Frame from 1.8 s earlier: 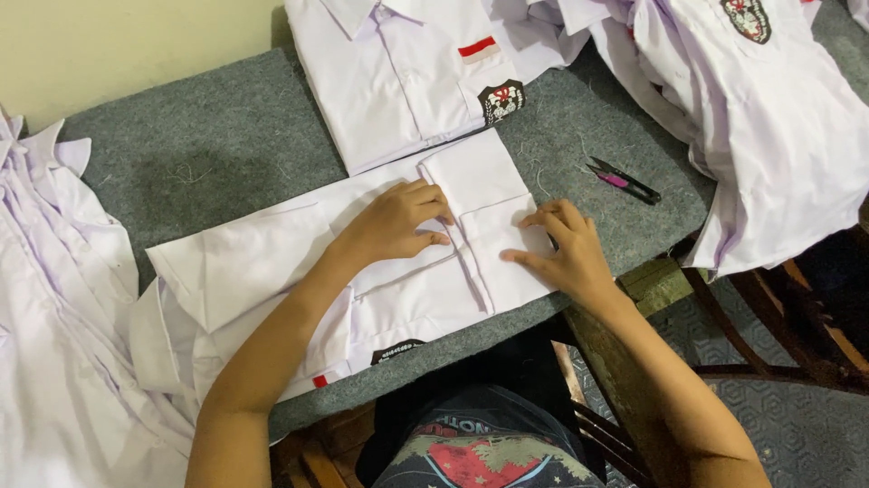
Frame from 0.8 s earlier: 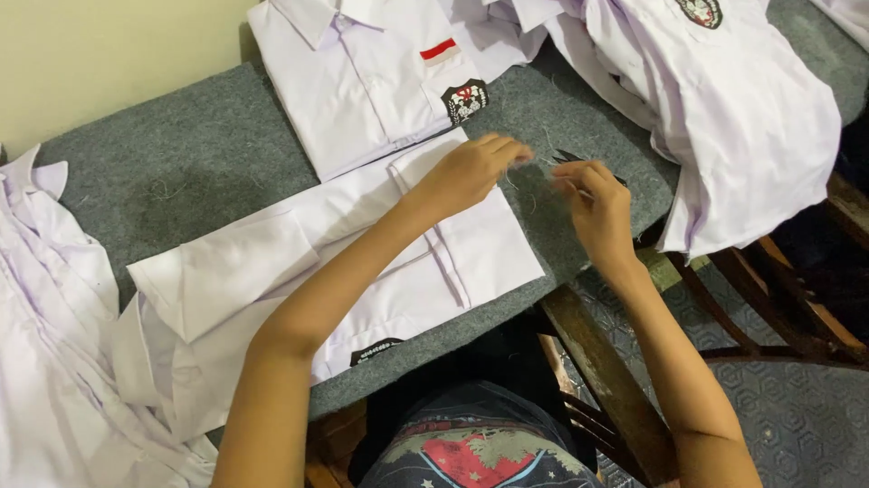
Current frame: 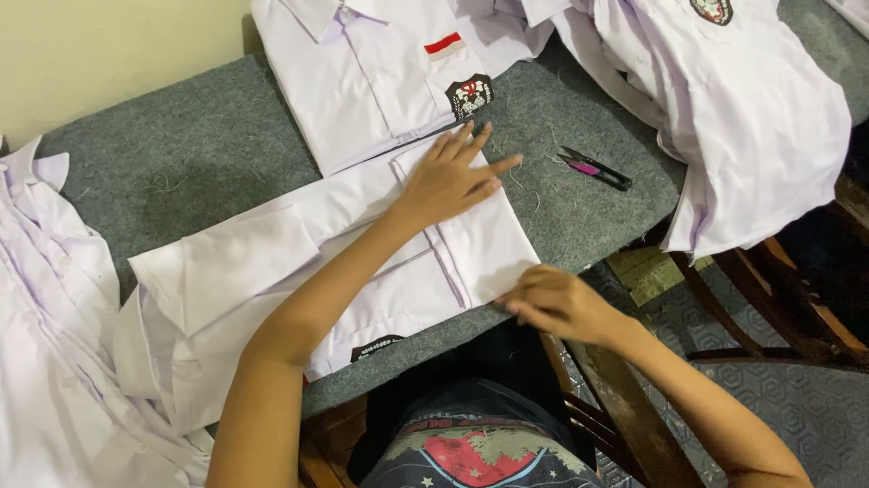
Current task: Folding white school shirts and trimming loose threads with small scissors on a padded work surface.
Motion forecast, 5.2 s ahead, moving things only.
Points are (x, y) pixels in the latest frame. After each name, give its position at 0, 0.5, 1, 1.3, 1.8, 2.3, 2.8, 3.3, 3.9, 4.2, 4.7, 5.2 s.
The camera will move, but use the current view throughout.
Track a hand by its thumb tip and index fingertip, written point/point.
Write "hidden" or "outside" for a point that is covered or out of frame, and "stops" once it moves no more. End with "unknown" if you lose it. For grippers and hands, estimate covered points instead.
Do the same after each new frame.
white school shirt with badge: (330, 268) (330, 268) (330, 268) (330, 268) (330, 268) (329, 270) (404, 261) (355, 281) (329, 274) (330, 277) (331, 269) (331, 267)
left hand: (498, 184)/(516, 158) (469, 179)/(487, 147) (443, 153)/(439, 131) (439, 142)/(448, 126) (461, 178)/(465, 162) (486, 244)/(479, 196) (575, 261)/(570, 182) (369, 306)/(398, 221) (284, 368)/(278, 283) (279, 365)/(276, 295) (266, 366)/(266, 298) (248, 342)/(262, 299)
right hand: (512, 311)/(517, 322) (461, 256)/(464, 207) (506, 275)/(489, 257) (520, 291)/(505, 278) (521, 246)/(516, 235) (481, 187)/(486, 185) (578, 168)/(572, 165) (415, 201)/(416, 186) (305, 178)/(289, 172) (237, 214)/(256, 199) (248, 222)/(259, 200) (253, 218)/(255, 195)

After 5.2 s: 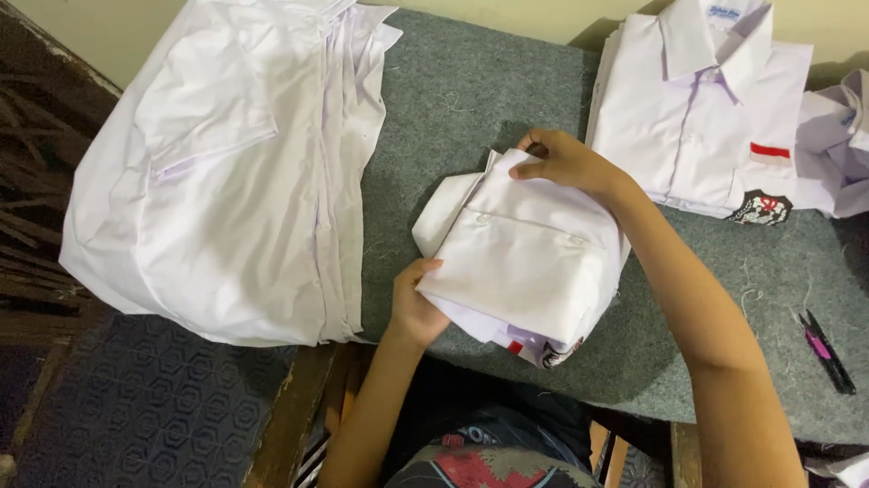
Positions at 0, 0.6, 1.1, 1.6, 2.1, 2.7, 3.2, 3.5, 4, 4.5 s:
white school shirt with badge: (523, 255) (519, 255) (518, 258) (546, 265) (579, 288) (597, 290) (583, 293) (578, 292) stops
left hand: (437, 266)/(458, 239) (412, 250)/(454, 233) (421, 288)/(416, 289) (446, 232)/(435, 224) (525, 201)/(512, 196) (508, 302)/(494, 284) (499, 332)/(488, 324) (488, 351)/(472, 333) (471, 355)/(469, 347) (464, 333)/(433, 280)
right hand: (507, 176)/(514, 158) (500, 181)/(507, 153) (502, 181)/(519, 167) (581, 190)/(600, 184) (664, 254)/(672, 264) (633, 245)/(620, 225) (518, 228)/(497, 201) (514, 226)/(495, 200) stops

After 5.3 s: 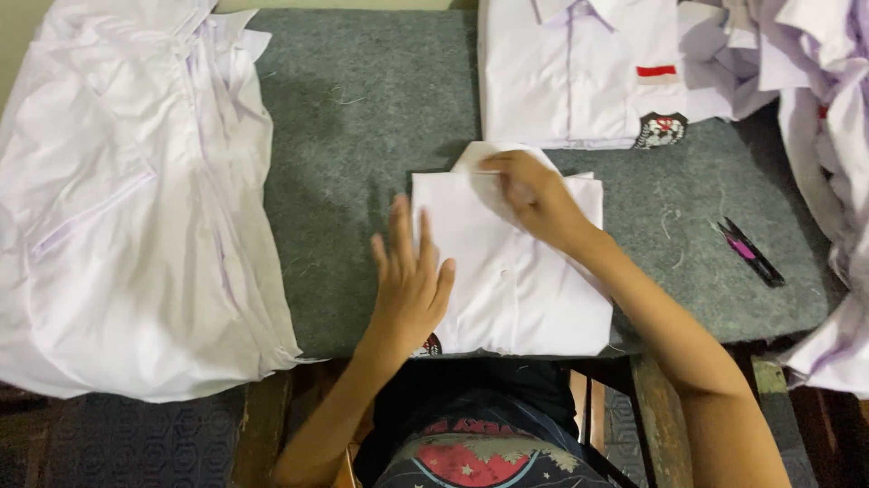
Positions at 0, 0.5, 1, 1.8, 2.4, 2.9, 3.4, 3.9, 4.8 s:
left hand: (449, 260)/(426, 209) (592, 178)/(582, 173) (615, 182)/(592, 185) (604, 189)/(595, 179) stops
right hand: (504, 184)/(481, 165) (620, 253)/(616, 245) (611, 313)/(606, 293) (600, 357)/(596, 330) (609, 334)/(595, 338) (667, 317)/(658, 311) (612, 355)/(623, 341) (623, 352)/(615, 336) (564, 362)/(560, 311)

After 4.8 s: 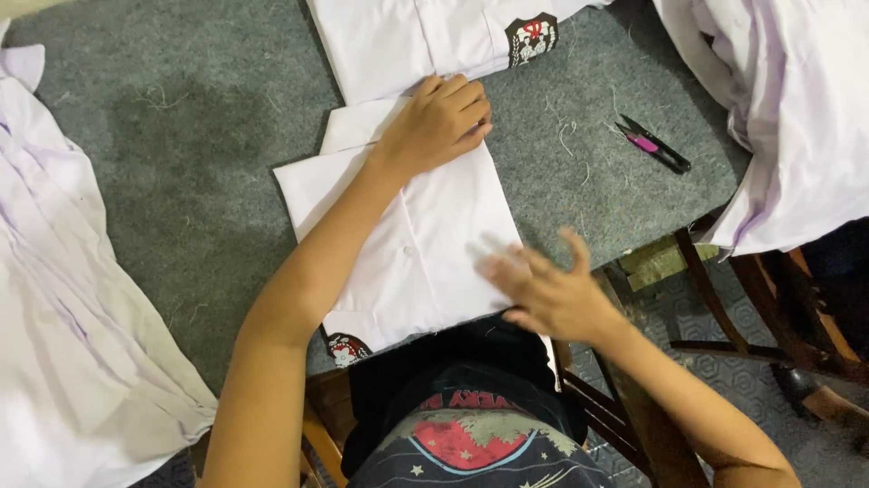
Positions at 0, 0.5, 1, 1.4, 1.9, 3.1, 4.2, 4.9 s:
left hand: (484, 122)/(476, 120) (484, 123)/(477, 120) (486, 123)/(480, 113) (465, 81)/(485, 69) (399, 247)/(387, 194) (343, 295)/(287, 247) (403, 293)/(406, 244) (316, 218)/(304, 241)
right hand: (496, 318)/(476, 269) (498, 316)/(486, 282) (500, 264)/(482, 228) (463, 239)/(448, 194) (424, 224)/(409, 181) (457, 186)/(450, 139) (431, 282)/(409, 235) (425, 277)/(404, 233)

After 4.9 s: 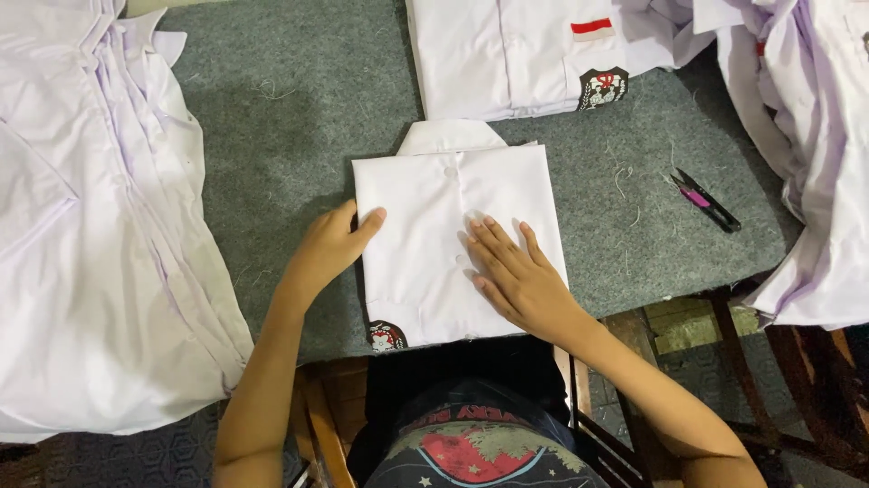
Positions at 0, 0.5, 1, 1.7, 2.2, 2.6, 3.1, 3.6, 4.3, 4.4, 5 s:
white school shirt with badge: (460, 240) (415, 234) (415, 203) (466, 230) (465, 235) (465, 235) (465, 235) (465, 235) (465, 235) (466, 236) (460, 227)
left hand: (385, 211)/(367, 231) (370, 212)/(359, 158) (510, 209)/(507, 166) (525, 265)/(539, 231) (474, 327)/(505, 308) (476, 329)/(502, 311) (451, 247)/(465, 242) (408, 226)/(408, 225) (348, 179)/(349, 160) (370, 165)/(368, 154) (363, 162)/(357, 147)
right hand: (473, 280)/(462, 237) (471, 260)/(454, 202) (477, 170)/(415, 182) (575, 174)/(550, 163) (452, 196)/(457, 183) (439, 195)/(456, 182) (530, 193)/(512, 187) (548, 227)/(548, 220) (569, 168)/(565, 161) (553, 154)/(559, 146) (523, 149)/(524, 120)

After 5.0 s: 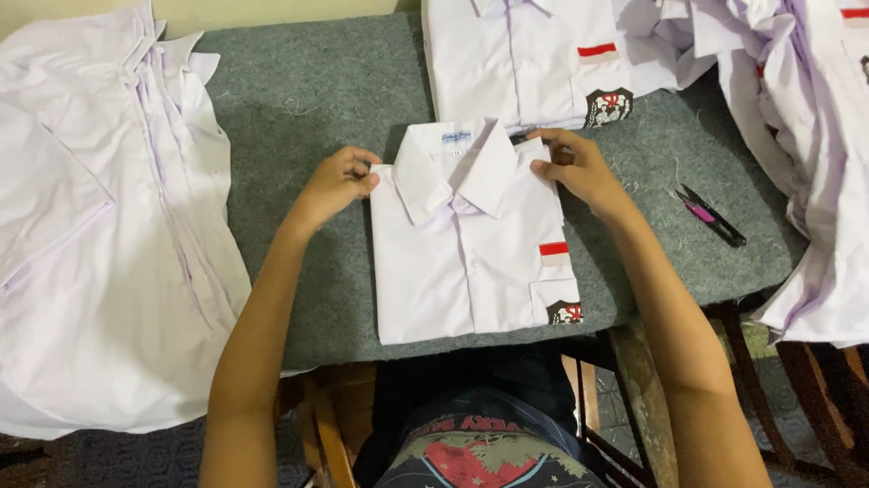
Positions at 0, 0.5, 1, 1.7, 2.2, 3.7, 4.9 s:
left hand: (380, 175)/(375, 161) (383, 151)/(382, 151) (381, 150)/(383, 154) (382, 153)/(377, 138) (377, 155)/(371, 140) (381, 167)/(383, 165) (432, 311)/(401, 256)
right hand: (533, 165)/(534, 138) (530, 141)/(530, 136) (541, 131)/(542, 131) (531, 139)/(540, 127) (528, 143)/(543, 134) (540, 152)/(547, 142) (545, 257)/(531, 220)

